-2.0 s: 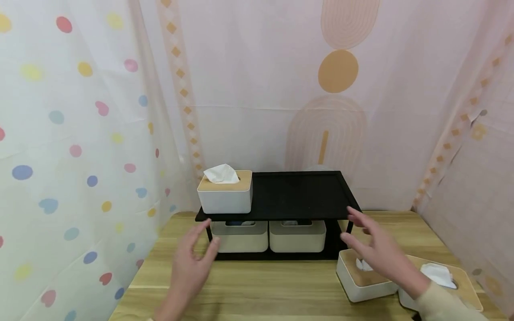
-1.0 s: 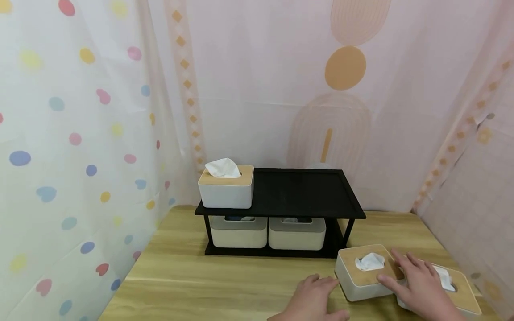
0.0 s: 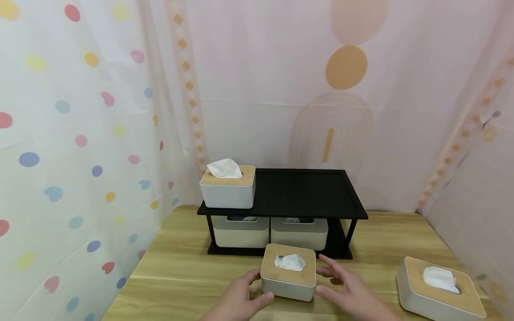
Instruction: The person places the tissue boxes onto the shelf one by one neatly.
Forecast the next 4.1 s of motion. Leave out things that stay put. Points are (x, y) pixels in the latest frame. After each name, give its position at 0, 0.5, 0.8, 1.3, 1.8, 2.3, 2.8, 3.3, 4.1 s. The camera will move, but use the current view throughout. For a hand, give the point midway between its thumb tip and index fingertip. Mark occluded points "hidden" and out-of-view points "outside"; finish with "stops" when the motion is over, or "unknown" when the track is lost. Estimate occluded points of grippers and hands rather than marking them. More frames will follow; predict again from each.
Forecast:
left hand: (258, 277) (253, 264) stops

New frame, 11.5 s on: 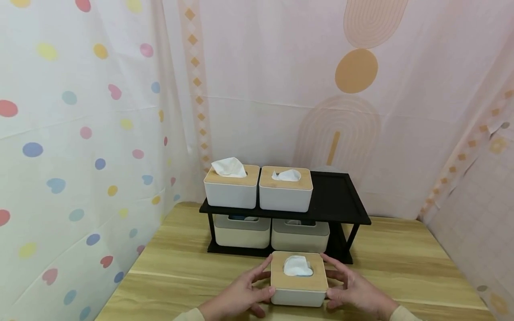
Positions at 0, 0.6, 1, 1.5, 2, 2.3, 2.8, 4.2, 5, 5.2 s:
white tissue box with wooden lid: (298, 278) (297, 276) (297, 275) (298, 277) (301, 276) (304, 274) (319, 261) (349, 220) (344, 206) (342, 204)
left hand: (262, 269) (263, 263) (262, 262) (262, 264) (265, 263) (267, 261) (278, 250) (306, 209) (306, 199) (305, 201)
right hand: (311, 268) (311, 263) (311, 263) (312, 263) (315, 264) (318, 261) (334, 250) (368, 214) (361, 202) (359, 201)

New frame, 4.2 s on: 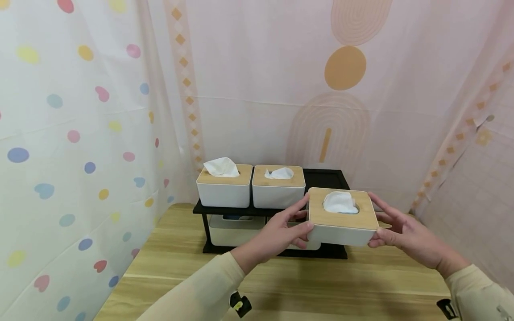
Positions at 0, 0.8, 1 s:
white tissue box with wooden lid: (341, 216) (336, 202) (334, 201)
right hand: (359, 209) (353, 198) (351, 197)

